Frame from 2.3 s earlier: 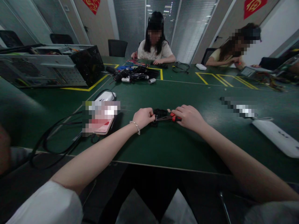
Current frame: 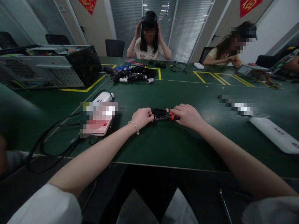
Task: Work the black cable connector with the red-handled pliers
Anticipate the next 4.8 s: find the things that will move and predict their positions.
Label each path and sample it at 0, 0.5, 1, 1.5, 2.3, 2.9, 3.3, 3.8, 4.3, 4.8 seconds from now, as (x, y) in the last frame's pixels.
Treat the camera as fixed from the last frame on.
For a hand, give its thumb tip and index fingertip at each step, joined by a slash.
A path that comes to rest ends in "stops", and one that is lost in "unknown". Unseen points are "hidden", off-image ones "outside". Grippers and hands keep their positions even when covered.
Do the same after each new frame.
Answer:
red-handled pliers: (171, 116) (170, 116) (171, 116) (171, 116) (171, 116) (171, 116) (171, 115) (171, 116) (184, 110) (185, 110)
right hand: (175, 118)/(169, 111) (174, 118)/(169, 112) (174, 118)/(170, 113) (175, 118)/(169, 111) (175, 118)/(169, 111) (174, 118)/(170, 112) (175, 117)/(171, 111) (175, 119)/(170, 113) (186, 113)/(182, 109) (188, 113)/(182, 108)

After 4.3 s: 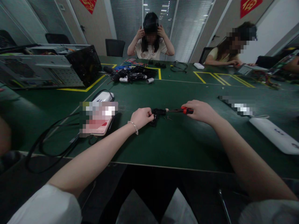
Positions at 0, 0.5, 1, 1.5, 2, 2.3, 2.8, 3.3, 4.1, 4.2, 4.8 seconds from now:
left hand: (153, 116)/(151, 118) (154, 116)/(151, 118) (156, 115)/(151, 118) (155, 114)/(152, 118) (154, 111)/(151, 116) (155, 115)/(155, 116) (75, 121)/(89, 116) (84, 115)/(96, 111) (77, 123)/(89, 118) (78, 124)/(89, 118) (85, 131)/(91, 123)
right hand: (186, 113)/(182, 109) (188, 113)/(182, 109) (185, 111)/(182, 106) (184, 112)/(181, 106) (180, 113)/(178, 107) stops

